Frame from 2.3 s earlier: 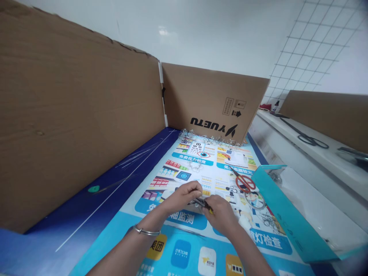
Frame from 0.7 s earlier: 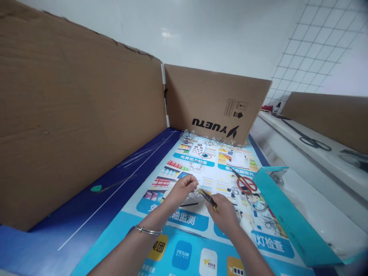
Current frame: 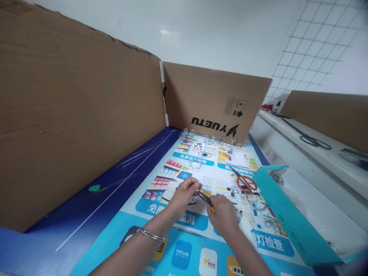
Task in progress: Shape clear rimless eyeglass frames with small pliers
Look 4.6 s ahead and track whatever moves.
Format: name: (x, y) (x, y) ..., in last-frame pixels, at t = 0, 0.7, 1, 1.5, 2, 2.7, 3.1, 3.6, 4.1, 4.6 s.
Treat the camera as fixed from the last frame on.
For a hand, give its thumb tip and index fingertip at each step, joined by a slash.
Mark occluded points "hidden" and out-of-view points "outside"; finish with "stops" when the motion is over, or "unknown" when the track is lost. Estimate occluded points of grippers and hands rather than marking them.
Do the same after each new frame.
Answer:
small black and yellow pliers: (208, 200) (209, 200) (208, 199) (208, 198) (211, 199) (213, 198) stops
left hand: (200, 184)/(200, 187) (202, 185)/(201, 188) (201, 185)/(201, 188) (201, 185)/(201, 188) (192, 177)/(192, 180) (196, 181)/(196, 182) (198, 182)/(199, 187) (203, 186)/(203, 191) stops
right hand: (210, 204)/(211, 204) (211, 203)/(211, 203) (212, 203)/(212, 203) (214, 202)/(213, 201) (209, 202)/(208, 200) (208, 200)/(206, 195) (212, 197)/(210, 194) (209, 199)/(207, 194) (209, 199)/(209, 194) (208, 199)/(210, 199)

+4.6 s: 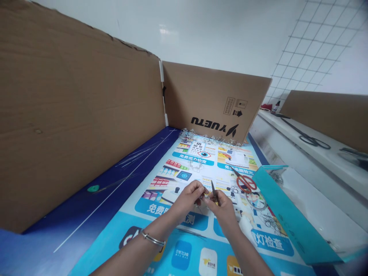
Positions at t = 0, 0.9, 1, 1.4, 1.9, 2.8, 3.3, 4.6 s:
left hand: (204, 187)/(205, 193) (205, 187)/(204, 193) (204, 187)/(204, 193) (198, 182)/(199, 188) (202, 185)/(203, 191) (199, 183)/(200, 189) (205, 190)/(205, 193) (198, 183)/(200, 189)

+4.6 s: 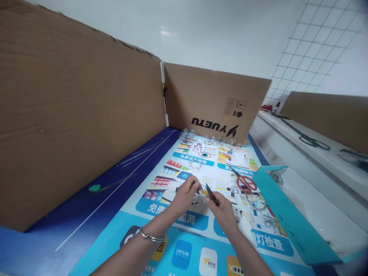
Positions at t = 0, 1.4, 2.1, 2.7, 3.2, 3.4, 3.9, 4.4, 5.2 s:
small black and yellow pliers: (212, 197) (207, 201) (206, 201) (205, 205) (205, 205) (205, 206) (205, 203) (207, 200) (210, 199)
clear rimless eyeglass frame: (201, 195) (196, 194) (196, 196) (198, 201) (198, 202) (198, 202) (196, 200) (194, 195) (195, 195)
left hand: (198, 183)/(201, 188) (197, 182)/(199, 188) (199, 183)/(199, 188) (202, 190)/(201, 195) (202, 191)/(202, 195) (202, 191)/(202, 195) (200, 186)/(200, 191) (196, 179)/(196, 185) (197, 181)/(198, 187)
right hand: (209, 199)/(207, 197) (207, 204)/(205, 201) (208, 205)/(206, 201) (207, 208)/(205, 206) (207, 208)/(205, 207) (207, 209)/(205, 207) (208, 205)/(206, 203) (208, 204)/(207, 200) (210, 202)/(209, 199)

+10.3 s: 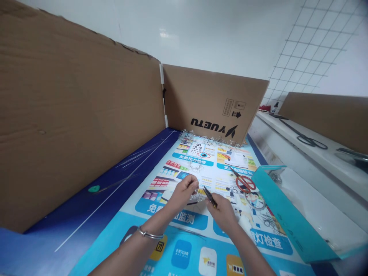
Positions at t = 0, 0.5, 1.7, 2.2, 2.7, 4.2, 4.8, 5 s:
small black and yellow pliers: (211, 198) (208, 200) (207, 201) (208, 201) (211, 198) (215, 189) (211, 191) (211, 192)
clear rimless eyeglass frame: (197, 196) (197, 196) (197, 198) (199, 198) (204, 199) (199, 189) stops
left hand: (198, 181)/(198, 186) (198, 182)/(199, 187) (199, 184)/(200, 189) (201, 187)/(200, 190) (206, 191)/(208, 191) (195, 178)/(196, 183) (196, 182)/(197, 183) (197, 180)/(198, 184)
right hand: (209, 200)/(208, 200) (208, 203)/(209, 206) (208, 205)/(209, 207) (210, 204)/(209, 204) (210, 200)/(210, 202) (212, 191)/(211, 187) (210, 194)/(212, 192) (210, 195)/(212, 192)

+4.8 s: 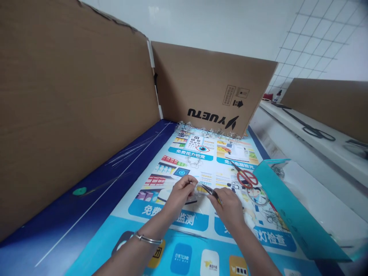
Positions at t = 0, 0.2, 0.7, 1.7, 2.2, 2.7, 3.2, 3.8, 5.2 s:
clear rimless eyeglass frame: (199, 192) (199, 192) (201, 193) (203, 195) (203, 197) (204, 198) (199, 198) stops
left hand: (196, 183)/(197, 184) (197, 182)/(198, 186) (199, 183)/(198, 187) (202, 186)/(201, 189) (202, 187)/(201, 190) (202, 186)/(202, 187) (198, 186)/(198, 187) (198, 185)/(198, 192) (196, 188)/(201, 189)
right hand: (212, 196)/(214, 192) (212, 197)/(214, 193) (212, 198)/(214, 194) (212, 200)/(216, 199) (213, 201)/(217, 204) (214, 199)/(219, 206) (211, 200)/(217, 208) (209, 200)/(214, 206) (212, 198)/(217, 203)

